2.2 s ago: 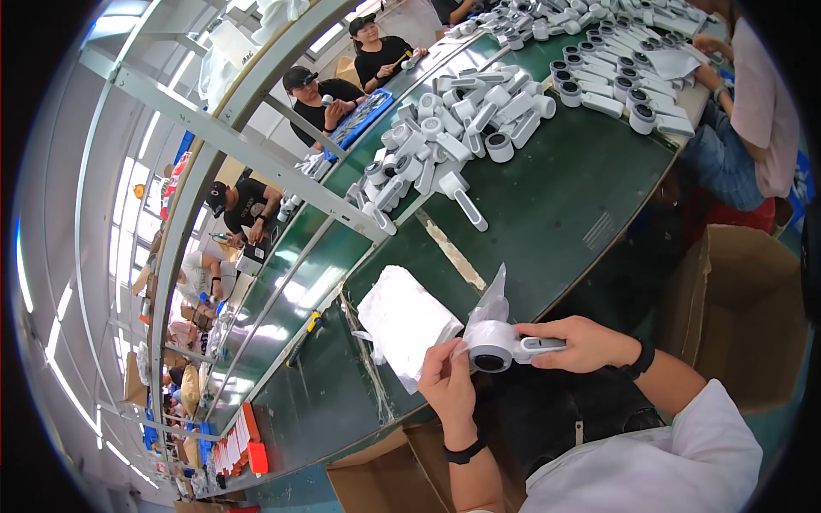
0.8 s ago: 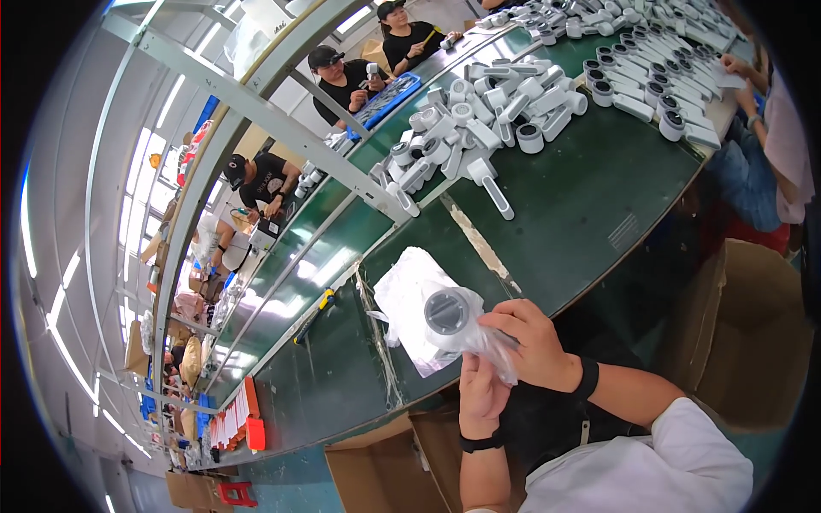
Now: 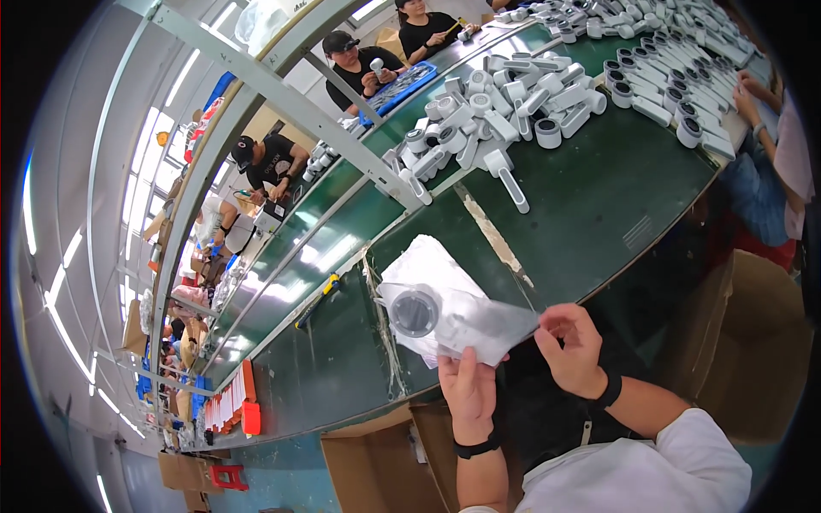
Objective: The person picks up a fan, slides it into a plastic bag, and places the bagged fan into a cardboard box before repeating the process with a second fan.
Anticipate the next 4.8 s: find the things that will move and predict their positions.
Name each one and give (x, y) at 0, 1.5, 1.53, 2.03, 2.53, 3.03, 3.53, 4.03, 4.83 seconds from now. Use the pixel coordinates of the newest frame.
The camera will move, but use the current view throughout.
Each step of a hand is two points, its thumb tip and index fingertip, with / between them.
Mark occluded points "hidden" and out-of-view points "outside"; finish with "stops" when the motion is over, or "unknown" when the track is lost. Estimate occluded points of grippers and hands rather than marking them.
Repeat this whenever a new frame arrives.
white handheld fan: (444, 326) (416, 354) (419, 354) (420, 353) (339, 374) (348, 359) stops
clear plastic bag: (455, 324) (414, 354) (417, 354) (419, 351) (344, 373) (351, 358) stops
white handheld fan: (507, 180) (507, 180) (507, 180) (507, 180) (507, 180) (507, 180) (507, 180) (513, 170) (545, 234)
left hand: (468, 350)/(453, 325) (409, 370)/(424, 343) (410, 370)/(425, 344) (409, 367)/(423, 341) (342, 377)/(336, 377) (350, 362)/(331, 368) (393, 352)/(394, 352) (400, 346)/(403, 349) (396, 363)/(395, 359)
right hand: (537, 333)/(541, 325) (491, 385)/(494, 369) (490, 383)/(493, 364) (469, 351)/(463, 343) (533, 286)/(532, 279) (537, 287)/(538, 284) (543, 283)/(541, 271) (524, 196)/(538, 184) (542, 271)/(543, 258)

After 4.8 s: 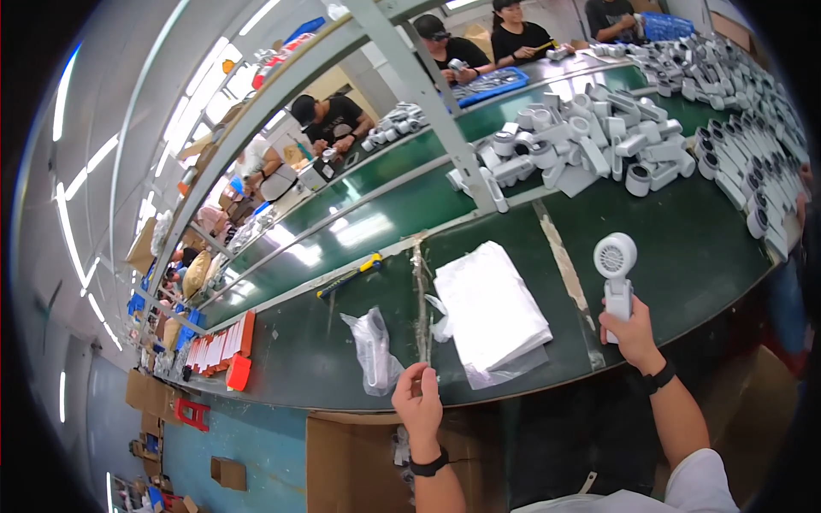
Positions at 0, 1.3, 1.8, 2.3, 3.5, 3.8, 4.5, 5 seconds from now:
white handheld fan: (617, 280) (606, 283) (555, 328) (572, 307) (572, 350) (539, 359) (322, 377) (349, 346)
clear plastic bag: hidden (488, 334) (504, 344) (511, 351) (567, 347) (533, 359) (328, 372) (354, 347)
left hand: (426, 369)/(425, 364) (494, 368)/(495, 363) (523, 359)/(523, 362) (483, 354)/(488, 352) (590, 436)/(597, 427) (541, 394)/(536, 368) (347, 400)/(331, 392) (352, 365)/(332, 362)
right hand: (602, 315)/(605, 302) (595, 323)/(597, 304) (543, 375)/(551, 348) (558, 347)/(565, 330) (581, 369)/(596, 326) (560, 385)/(569, 360) (593, 342)/(594, 337) (594, 331)/(594, 327)

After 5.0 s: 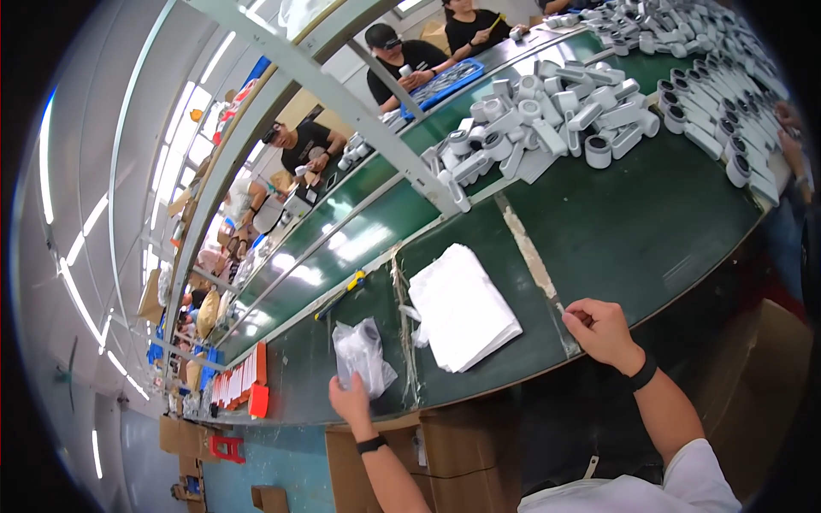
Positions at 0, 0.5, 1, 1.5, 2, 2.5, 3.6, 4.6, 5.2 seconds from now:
white handheld fan: (613, 146) (613, 146) (613, 146) (615, 151) (596, 178) (548, 273) (566, 290) (564, 293) (542, 294)
clear plastic bag: hidden hidden hidden hidden hidden hidden (463, 315) (471, 321) (492, 339)
left hand: (355, 376)/(338, 376) (429, 350)/(427, 346) (432, 358)/(435, 358) (432, 358)/(434, 357) (426, 352)/(430, 354) (430, 367)/(422, 362) (481, 335)/(470, 328) (468, 331)/(469, 330) (464, 336)/(474, 334)
right hand: (568, 316)/(569, 311) (572, 316)/(572, 297) (550, 181)/(555, 163) (612, 172)/(613, 140) (590, 206)/(589, 168) (532, 319)/(542, 269) (563, 323)/(574, 306) (558, 334)/(569, 307) (530, 337)/(548, 309)

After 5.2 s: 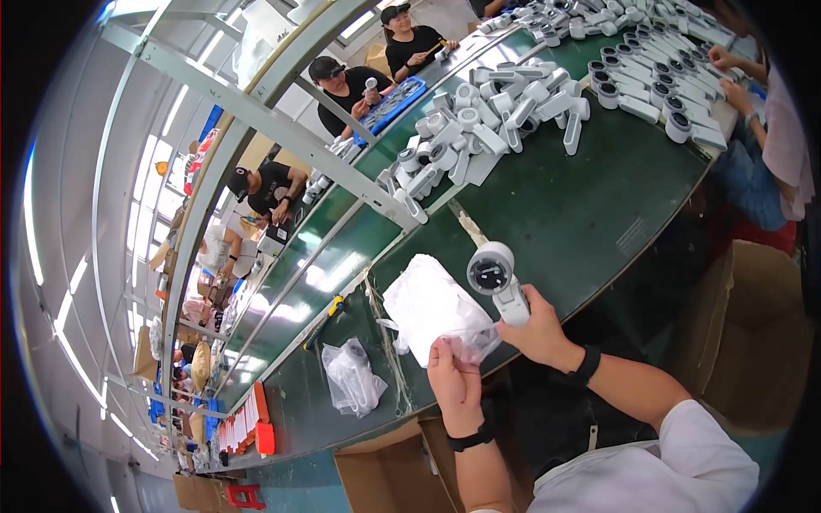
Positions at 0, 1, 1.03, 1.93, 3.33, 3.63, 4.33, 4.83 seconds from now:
white handheld fan: (500, 285) (490, 337) (491, 333) (455, 346) (346, 383) stops
clear plastic bag: (464, 336) (463, 320) (464, 316) (457, 346) (348, 383) stops
white handheld fan: (575, 123) (575, 123) (575, 123) (575, 123) (575, 123) (575, 123) (584, 133) (557, 217)
left hand: (437, 337)/(446, 334) (476, 342)/(473, 339) (483, 342)/(479, 339) (465, 365)/(462, 342) (388, 370)/(388, 367) (407, 362)/(412, 363) (407, 363)/(415, 365) (420, 356)/(417, 355)
right hand: (498, 327)/(511, 298) (509, 363)/(502, 323) (507, 359)/(504, 316) (501, 338)/(501, 327) (533, 299)/(535, 297) (562, 229)/(563, 218) (587, 147)/(603, 153) (567, 259)/(556, 235)

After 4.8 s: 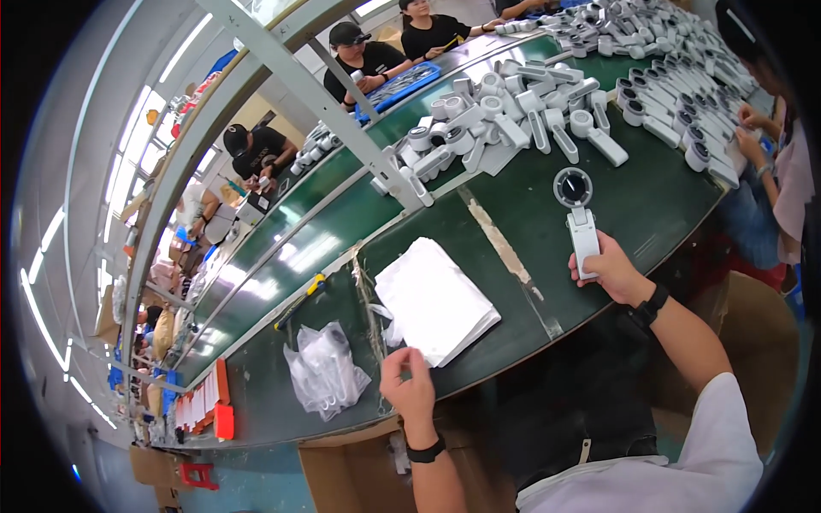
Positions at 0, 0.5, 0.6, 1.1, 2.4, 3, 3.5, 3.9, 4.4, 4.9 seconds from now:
white handheld fan: (579, 218) (557, 235) (556, 235) (530, 287) (545, 356) (504, 326) (500, 321) (503, 302) (474, 326) (469, 344)
clear plastic bag: hidden (429, 320) (429, 320) (474, 324) (493, 309) (480, 310) (481, 312) (499, 297) (470, 323) (470, 332)
left hand: (413, 351)/(409, 349) (436, 332)/(431, 330) (432, 331)/(427, 330) (489, 339)/(488, 337) (481, 309)/(481, 307) (493, 327)/(488, 317) (499, 335)/(497, 324) (552, 360)/(554, 349) (475, 351)/(479, 326) (478, 364)/(477, 334)
right hand: (584, 262)/(573, 236) (572, 277)/(567, 259) (572, 277)/(568, 260) (518, 345)/(528, 305) (578, 363)/(559, 303) (530, 344)/(516, 315) (526, 347)/(531, 292) (532, 318)/(535, 281) (515, 335)/(516, 314) (525, 319)/(520, 304)

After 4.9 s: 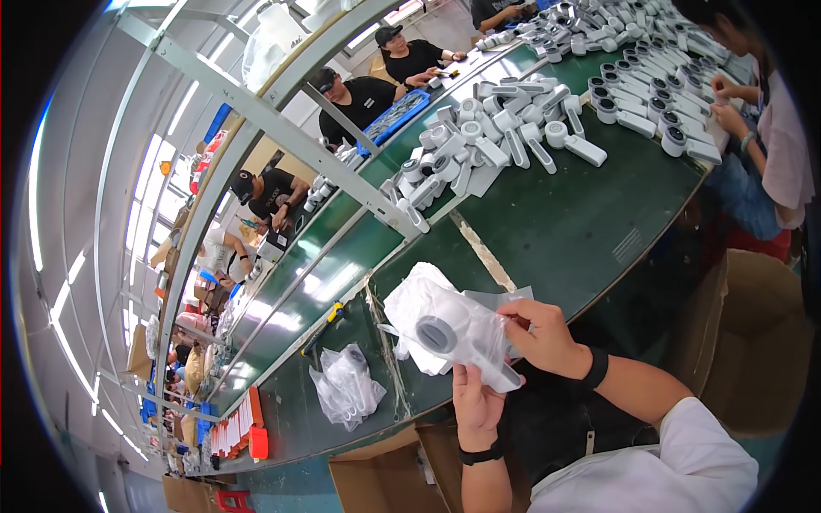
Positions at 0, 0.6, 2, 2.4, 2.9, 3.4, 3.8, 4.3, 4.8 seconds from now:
white handheld fan: (464, 350) (419, 396) (341, 389) stops
clear plastic bag: (466, 340) (422, 385) (343, 389) stops
white handheld fan: (573, 142) (573, 142) (573, 142) (573, 142) (573, 142) (574, 144) (575, 179) (526, 316) (534, 303)
clear plastic bag: (508, 303) (508, 303) (508, 303) (508, 303) (508, 303) (503, 327) (480, 327) (493, 342) (495, 344)
left hand: (470, 367)/(469, 340) (412, 418)/(421, 392) (328, 434)/(320, 428) (309, 440)/(301, 437) (504, 372)/(494, 359) (514, 351)/(511, 347) (480, 357)/(476, 349) (513, 364)/(505, 359) (487, 359)/(480, 347)
right hand: (506, 324)/(501, 311) (520, 335)/(514, 321) (543, 284)/(543, 279) (546, 290)/(547, 286) (585, 189)/(593, 157) (591, 167)/(597, 141) (599, 211)/(585, 204) (522, 349)/(519, 333) (522, 340)/(525, 330)

